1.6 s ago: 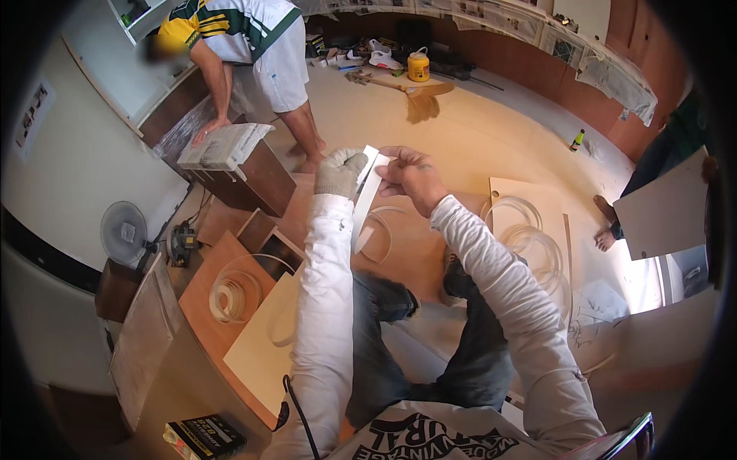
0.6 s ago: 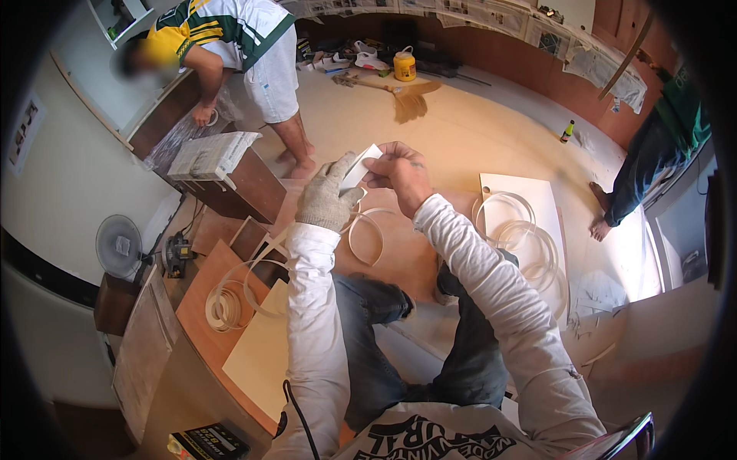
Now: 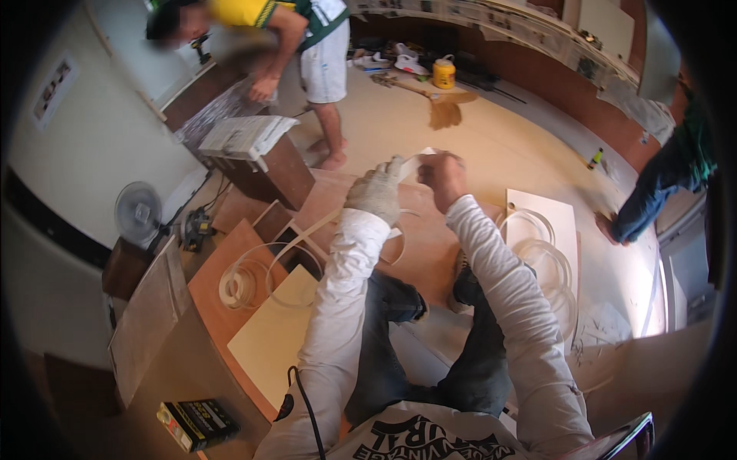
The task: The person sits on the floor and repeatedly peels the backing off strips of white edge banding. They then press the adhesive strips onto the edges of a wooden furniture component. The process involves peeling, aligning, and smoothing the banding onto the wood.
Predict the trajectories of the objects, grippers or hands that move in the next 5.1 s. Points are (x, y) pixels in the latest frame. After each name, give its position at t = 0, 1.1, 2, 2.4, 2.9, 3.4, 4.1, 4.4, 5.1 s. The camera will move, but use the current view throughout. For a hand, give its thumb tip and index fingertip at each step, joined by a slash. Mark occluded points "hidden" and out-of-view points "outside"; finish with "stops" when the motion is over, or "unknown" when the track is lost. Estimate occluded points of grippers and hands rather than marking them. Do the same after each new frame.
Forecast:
white edge banding strip: (410, 168) (382, 188) (405, 164) (402, 167) (403, 164) (402, 168) (393, 185) (384, 194) (372, 208)
left hand: (388, 190)/(393, 162) (346, 234)/(343, 209) (404, 174)/(404, 154) (401, 177)/(394, 161) (397, 176)/(396, 160) (400, 180)/(396, 168) (359, 203)/(366, 197) (352, 230)/(352, 213) (340, 236)/(329, 239)
right hand: (425, 156)/(425, 155) (433, 159)/(430, 154) (408, 168)/(408, 153) (406, 175)/(406, 156) (404, 172)/(400, 150) (407, 174)/(401, 162) (433, 168)/(430, 164) (432, 168)/(428, 163) (426, 173)/(425, 166)

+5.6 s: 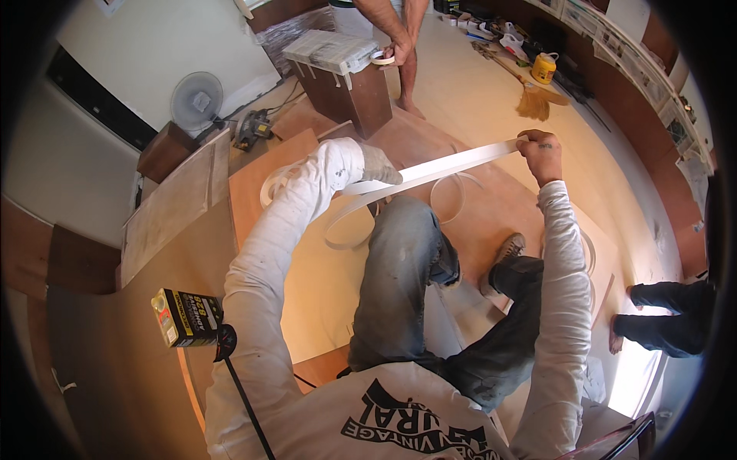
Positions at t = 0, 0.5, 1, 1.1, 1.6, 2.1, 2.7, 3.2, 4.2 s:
white edge banding strip: (449, 166) (446, 167) (434, 214) (440, 213) (453, 219) (401, 247) (536, 209) (525, 216) (483, 231)
left hand: (402, 184)/(390, 183) (378, 204)/(382, 188) (341, 234)/(356, 204) (361, 241)/(367, 206) (356, 244)/(360, 239) (528, 235)/(523, 186) (526, 224)/(526, 200) (516, 229)/(517, 205) (483, 242)/(484, 216)
right hand: (521, 142)/(520, 136) (525, 143)/(523, 136) (525, 208)/(520, 204) (532, 207)/(527, 203) (546, 205)/(541, 199) (545, 209)/(544, 198) (562, 203)/(541, 201) (544, 210)/(525, 204) (540, 216)/(507, 213)

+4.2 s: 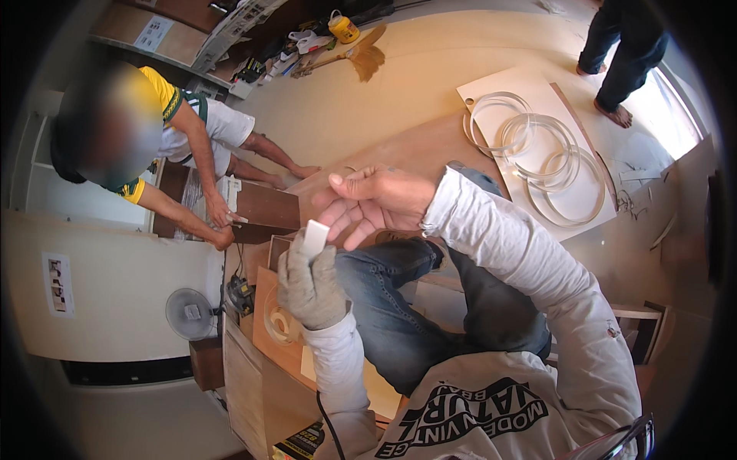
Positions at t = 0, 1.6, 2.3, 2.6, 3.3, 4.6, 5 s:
white edge banding strip: (314, 239) (316, 223) (293, 245) (308, 237) (318, 238) (289, 211) (308, 152)
left hand: (326, 244)/(301, 232) (329, 237)/(304, 219) (316, 255)/(286, 241) (325, 247)/(292, 236) (332, 251)/(300, 240) (297, 248)/(307, 228) (300, 230)/(313, 210)
right hand: (333, 180)/(320, 207) (312, 186)/(290, 211) (304, 226)/(286, 223) (324, 237)/(303, 216) (331, 230)/(319, 224) (266, 159)/(282, 157) (307, 33)/(320, 32)

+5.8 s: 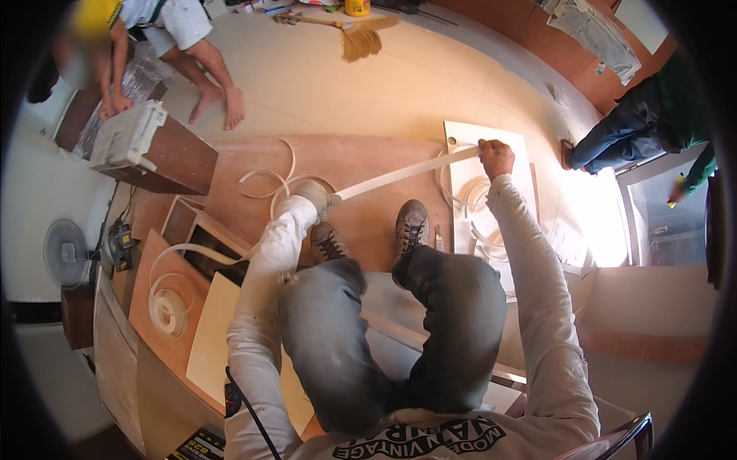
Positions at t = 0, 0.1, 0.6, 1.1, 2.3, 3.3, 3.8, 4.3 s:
white edge banding strip: (403, 174) (411, 185) (389, 217) stops
utility knife: (439, 239) (439, 239) (439, 239) (439, 239) (439, 239) (399, 227) (378, 221) (378, 219)
left hand: (339, 201)/(328, 210) (351, 207)/(341, 213) (377, 222)/(368, 226) (381, 219)/(371, 219) (382, 220)/(364, 219) (376, 219)/(364, 220) stops
right hand: (482, 140)/(483, 145) (482, 159)/(483, 164) (494, 190)/(495, 196) (495, 193)/(497, 199) (439, 304)/(438, 285) (382, 246)/(385, 222) (383, 255)/(387, 229) (380, 247)/(385, 223)

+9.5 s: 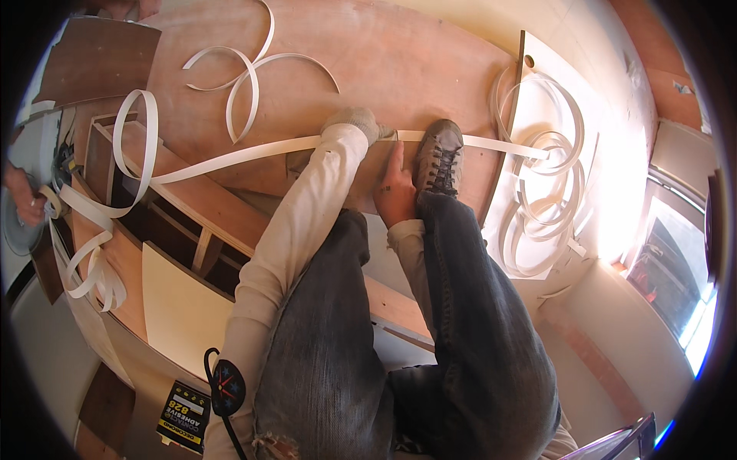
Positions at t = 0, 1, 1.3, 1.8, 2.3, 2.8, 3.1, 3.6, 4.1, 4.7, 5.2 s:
white edge banding strip: (405, 136) (402, 137) (404, 137) (408, 137) (502, 147) hidden hidden hidden outside (388, 269) (526, 280)
utility knife: (397, 138) (350, 210) (399, 207) (468, 203) hidden hidden hidden hidden hidden hidden hidden
left hand: (389, 133)/(365, 129) (389, 134)/(362, 133) (393, 136)/(371, 134) (398, 136)/(384, 140) (486, 149)/(443, 161) unknown
right hand: (388, 182)/(403, 144) (406, 247)/(417, 213) (460, 302)/(476, 282) (463, 228)/(481, 209) (516, 197)/(567, 135) unknown

